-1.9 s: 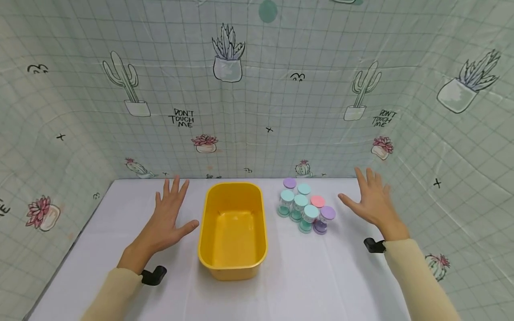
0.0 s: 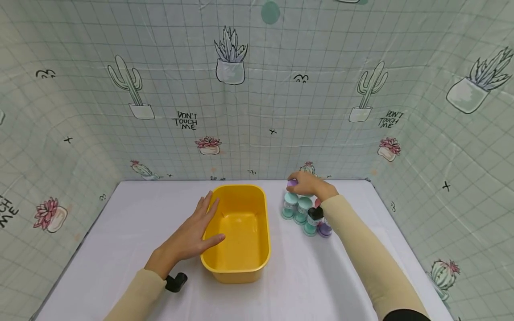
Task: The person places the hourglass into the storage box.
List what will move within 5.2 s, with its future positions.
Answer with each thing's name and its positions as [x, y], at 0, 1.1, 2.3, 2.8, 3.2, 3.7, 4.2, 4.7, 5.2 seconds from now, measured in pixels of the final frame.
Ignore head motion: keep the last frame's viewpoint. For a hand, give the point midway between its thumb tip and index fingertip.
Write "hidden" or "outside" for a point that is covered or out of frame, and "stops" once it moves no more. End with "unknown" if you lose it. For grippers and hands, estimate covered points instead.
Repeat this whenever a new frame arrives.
purple hourglass: [292, 188] [273, 162] [243, 212] [237, 212] stops
right hand: [289, 184] [272, 156] [241, 211] [235, 211] [233, 210] [231, 207] [234, 203] [258, 171] [293, 170]

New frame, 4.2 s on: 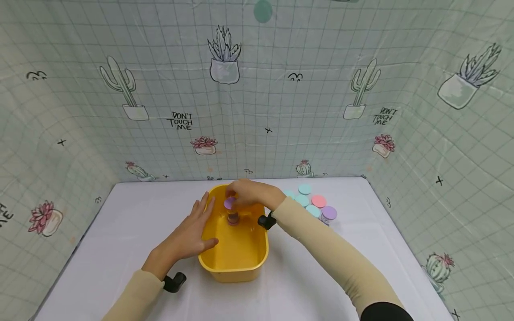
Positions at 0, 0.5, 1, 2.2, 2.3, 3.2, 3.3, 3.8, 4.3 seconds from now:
teal hourglass: [304, 193] [304, 193] [304, 193] [304, 193] [304, 193] [303, 190] [302, 189] [300, 183] [283, 174]
right hand: [231, 203] [254, 170] [289, 168] [298, 186] [298, 185] [298, 191] [297, 190] [296, 180] [280, 170]

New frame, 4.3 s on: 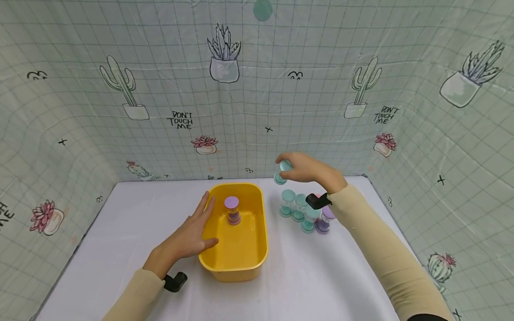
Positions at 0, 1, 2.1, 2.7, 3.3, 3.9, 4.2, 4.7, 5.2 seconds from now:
teal hourglass: [283, 173] [250, 191] [247, 197] [244, 210] stops
right hand: [280, 169] [247, 188] [244, 195] [242, 208] [236, 206] [242, 181] [262, 171] [279, 192] [283, 198]

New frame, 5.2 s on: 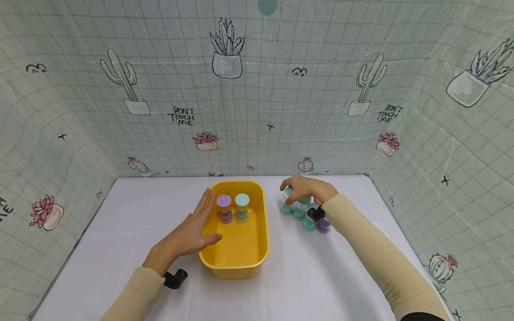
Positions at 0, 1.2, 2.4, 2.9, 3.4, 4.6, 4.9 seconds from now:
teal hourglass: [288, 202] [282, 184] [229, 220] stops
right hand: [284, 196] [281, 179] [227, 218] [227, 223] [225, 223] [311, 188] [314, 195]

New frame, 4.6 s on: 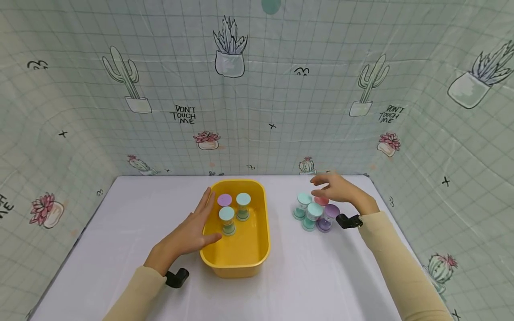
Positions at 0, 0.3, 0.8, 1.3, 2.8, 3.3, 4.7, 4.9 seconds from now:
pink hourglass: [321, 202] [321, 202] [320, 201] [320, 201] [294, 178] [264, 183] [243, 205] [243, 207]
right hand: [312, 188] [315, 194] [316, 198] [314, 202] [293, 173] [260, 183] [241, 202] [241, 206]

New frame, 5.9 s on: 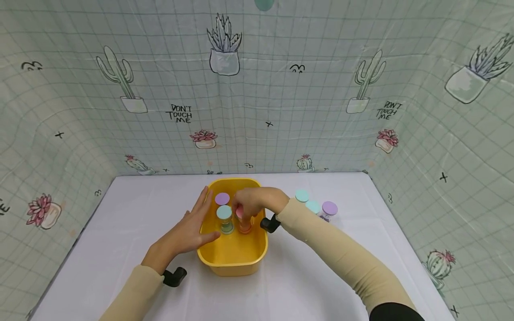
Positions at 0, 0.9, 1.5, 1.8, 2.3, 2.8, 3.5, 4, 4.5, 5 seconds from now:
teal hourglass: [302, 198] [302, 198] [302, 198] [302, 198] [295, 202] [296, 202] [290, 196] [278, 182] [255, 184] [236, 206]
right hand: [243, 220] [239, 200] [275, 189] [289, 197] [294, 197] [295, 199] [287, 190] [273, 177] [247, 181] [233, 204]

